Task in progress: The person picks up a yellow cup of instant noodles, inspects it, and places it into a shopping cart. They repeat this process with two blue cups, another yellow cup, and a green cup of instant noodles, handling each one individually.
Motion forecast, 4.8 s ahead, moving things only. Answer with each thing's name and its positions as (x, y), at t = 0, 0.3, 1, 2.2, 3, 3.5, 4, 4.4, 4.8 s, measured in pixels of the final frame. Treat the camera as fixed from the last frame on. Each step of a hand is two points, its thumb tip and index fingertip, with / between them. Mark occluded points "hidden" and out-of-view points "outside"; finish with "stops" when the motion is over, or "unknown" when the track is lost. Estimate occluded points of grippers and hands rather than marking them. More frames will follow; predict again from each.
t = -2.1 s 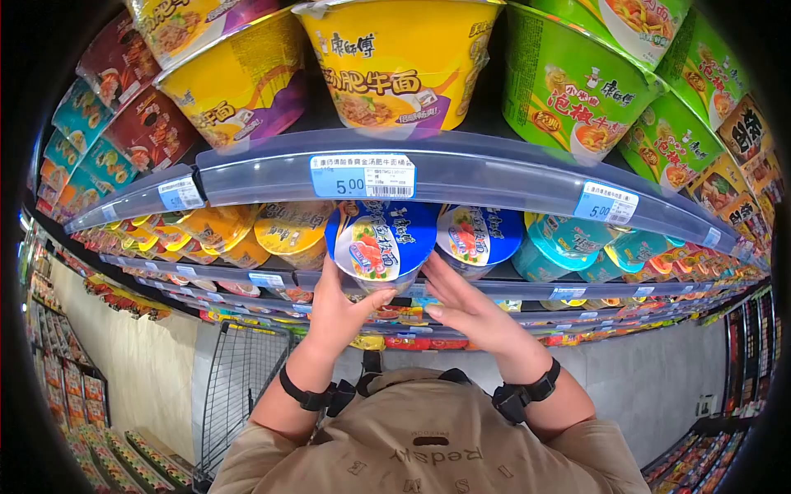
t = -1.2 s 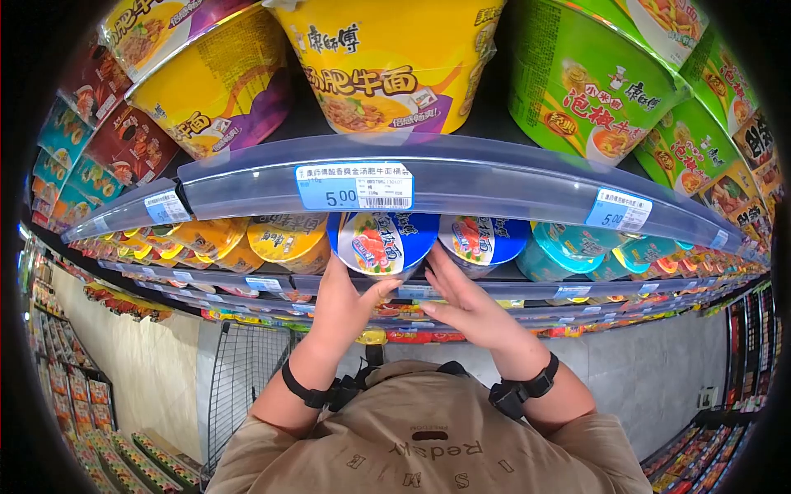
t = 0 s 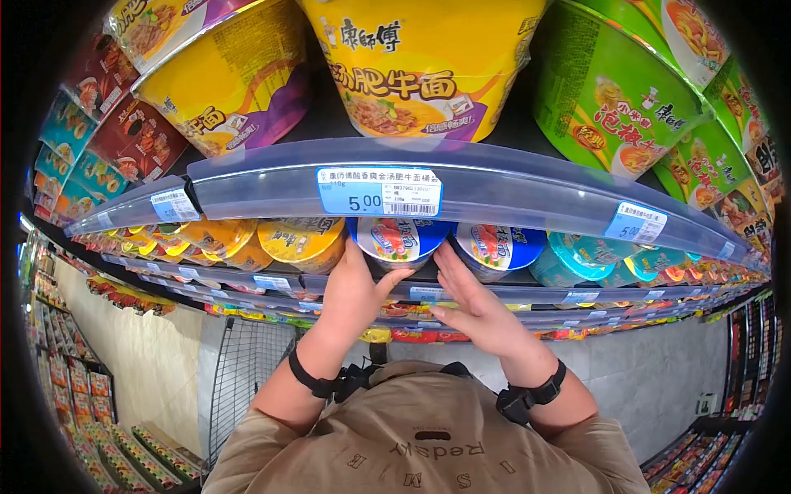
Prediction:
left hand: (405, 274)/(364, 233) (408, 275)/(364, 236) (397, 276)/(357, 236) (243, 470)/(233, 460) outside outside (250, 476)/(248, 476) (281, 449)/(277, 450) (289, 447)/(286, 448)
right hand: (431, 313)/(444, 241) (436, 312)/(446, 242) (473, 339)/(461, 280) (374, 426)/(363, 419) outside (234, 478)/(239, 481) (249, 440)/(252, 439) (281, 434)/(283, 428) (302, 436)/(305, 429)

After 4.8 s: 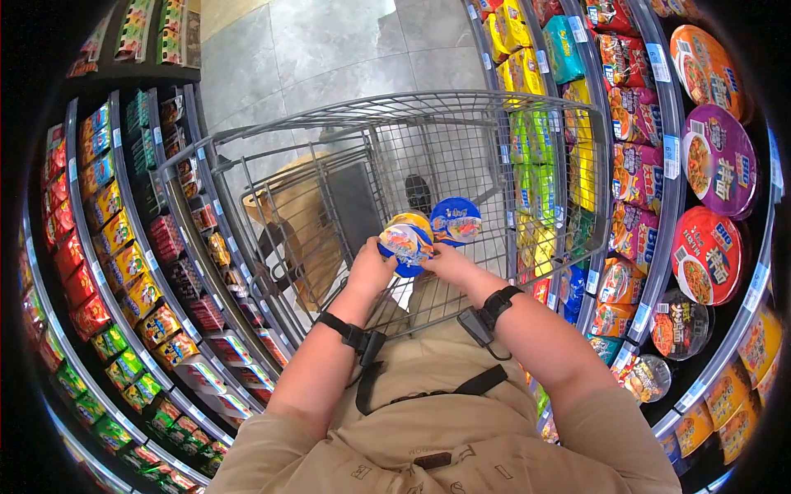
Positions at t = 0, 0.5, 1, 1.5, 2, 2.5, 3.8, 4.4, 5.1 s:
blue instant noodle cup with gold trim: (405, 247) (385, 271) (377, 407) (460, 473) (564, 487) outside (643, 489) stops
left hand: (394, 259)/(377, 239) (346, 304)/(332, 266) (348, 471)/(328, 455) outside outside outside (635, 493)/(657, 487) (635, 493)/(662, 493) outside
right hand: (421, 265)/(422, 250) (412, 270)/(409, 268) (436, 422)/(416, 422) outside/(484, 490) outside/(557, 493) outside unknown

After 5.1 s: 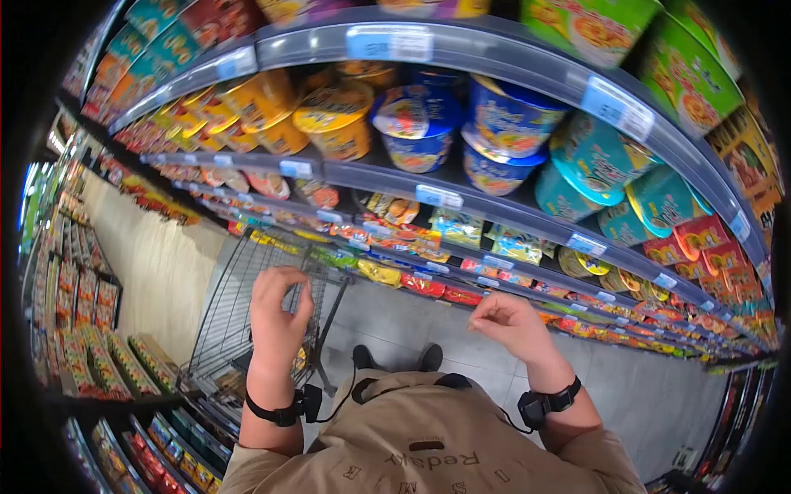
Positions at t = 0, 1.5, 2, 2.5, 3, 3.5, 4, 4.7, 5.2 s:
blue instant noodle cup: (293, 325) (293, 325) (293, 325) (291, 325) (286, 325) (224, 353) (192, 389) (259, 364) (385, 295)
left hand: (305, 292)/(303, 282) (185, 410)/(181, 409) (214, 356)/(213, 356) (285, 339)/(284, 338) (278, 337)/(280, 336) (212, 371)/(210, 359) (197, 414)/(167, 379) (254, 384)/(238, 332) (378, 358)/(341, 263)
right hand: (476, 324)/(477, 318) (210, 379)/(211, 377) (241, 307)/(245, 308) (290, 317)/(304, 308) (284, 317)/(293, 311) (229, 341)/(237, 346) (206, 370)/(210, 378) (282, 381)/(289, 380) (422, 353)/(420, 301)

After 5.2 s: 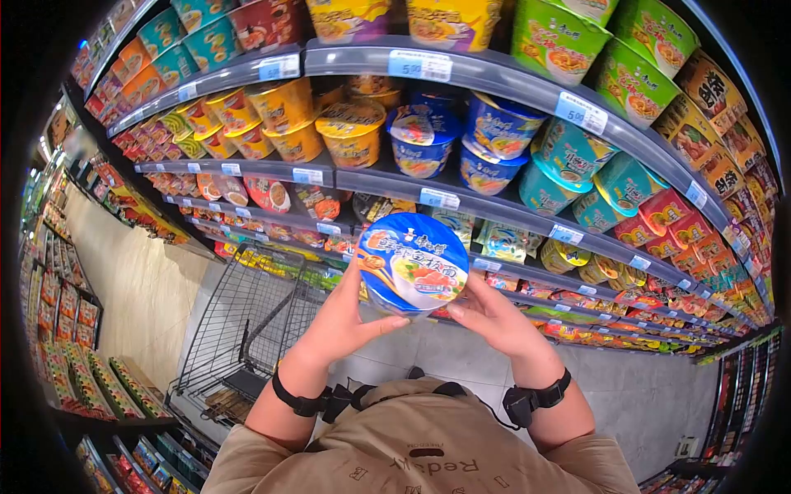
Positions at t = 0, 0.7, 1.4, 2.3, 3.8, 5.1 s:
blue instant noodle cup: (412, 266) (380, 120) (415, 121) (415, 107) stops
left hand: (405, 326)/(368, 244) (394, 170)/(350, 115) (403, 143)/(391, 106) (392, 143)/(370, 96) (173, 416)/(175, 432) (182, 426)/(181, 427)
right hand: (448, 312)/(439, 272) (423, 218)/(430, 141) (441, 175)/(456, 121) (482, 222)/(478, 174) (273, 354)/(289, 369) (195, 366)/(200, 367)

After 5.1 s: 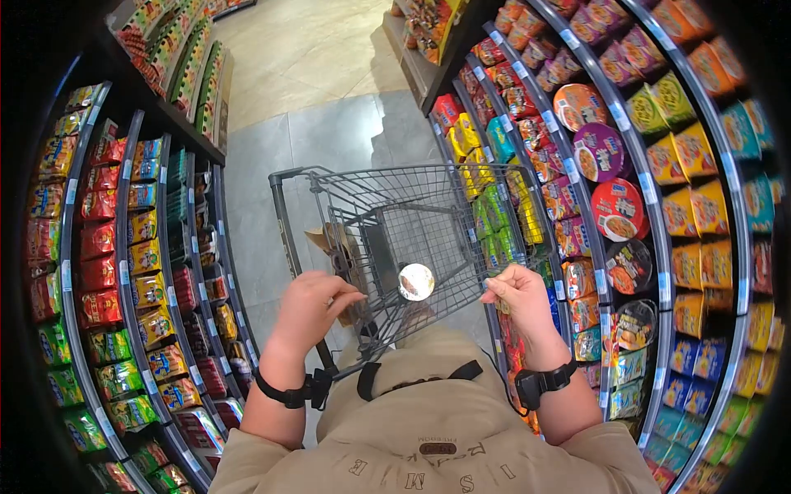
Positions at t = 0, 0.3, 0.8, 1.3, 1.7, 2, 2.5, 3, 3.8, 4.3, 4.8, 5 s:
yellow instant noodle cup: (417, 282) (417, 282) (418, 278) (417, 285) (429, 275) (436, 267) (449, 334) (528, 382) (660, 391) (702, 372) (716, 332) (713, 327)
left hand: (354, 297)/(349, 295) (401, 257)/(399, 257) (416, 273)/(405, 266) (414, 274)/(399, 265) (419, 256)/(410, 249) (411, 248)/(413, 234) (449, 362)/(458, 291) (534, 391)/(552, 329) (653, 397)/(671, 366) (684, 396)/(703, 344) (703, 342)/(713, 305) (702, 331)/(715, 299)
right hand: (490, 280)/(492, 288) (469, 234)/(467, 242) (438, 259)/(438, 274) (428, 280)/(432, 282) (439, 268)/(444, 271) (453, 255)/(452, 269) (490, 314)/(472, 337) (570, 396)/(534, 412) (657, 428)/(657, 403) (678, 422)/(693, 392) (702, 382)/(713, 357) (702, 373)/(713, 350)

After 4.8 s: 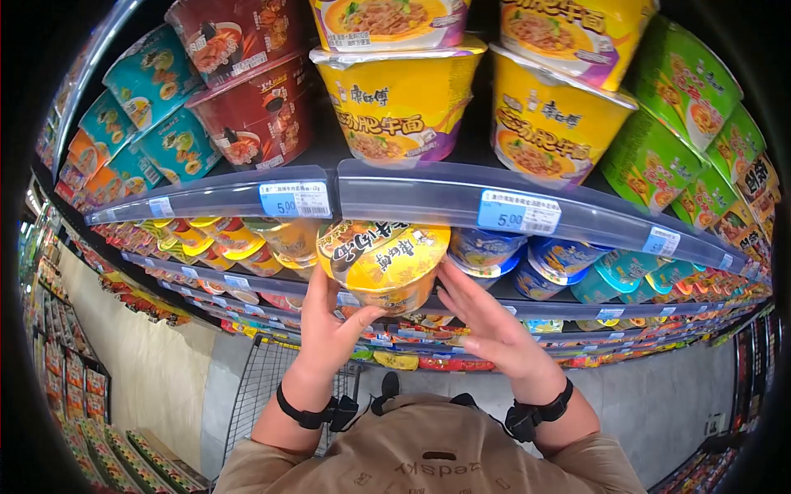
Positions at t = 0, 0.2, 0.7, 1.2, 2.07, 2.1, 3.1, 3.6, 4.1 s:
yellow instant noodle cup: (383, 262) (383, 251) (383, 248) (386, 245) (390, 238) stops
gray wire shopping cart: (272, 389) (272, 389) (272, 389) (272, 389) (272, 389) (272, 389) (272, 389) (272, 389) (286, 433)
left hand: (384, 312)/(343, 250) (382, 288)/(344, 232) (375, 265)/(346, 220) (395, 268)/(341, 213) (439, 297)/(430, 251) (451, 295)/(440, 245) (457, 295)/(444, 236) (326, 396)/(325, 386) (298, 471)/(297, 466)
right hand: (459, 344)/(447, 263) (449, 324)/(444, 246) (446, 312)/(439, 239) (467, 303)/(459, 238) (549, 326)/(532, 300) (545, 328)/(530, 302) (535, 322)/(521, 294) (542, 381)/(517, 379) (524, 431)/(499, 432)

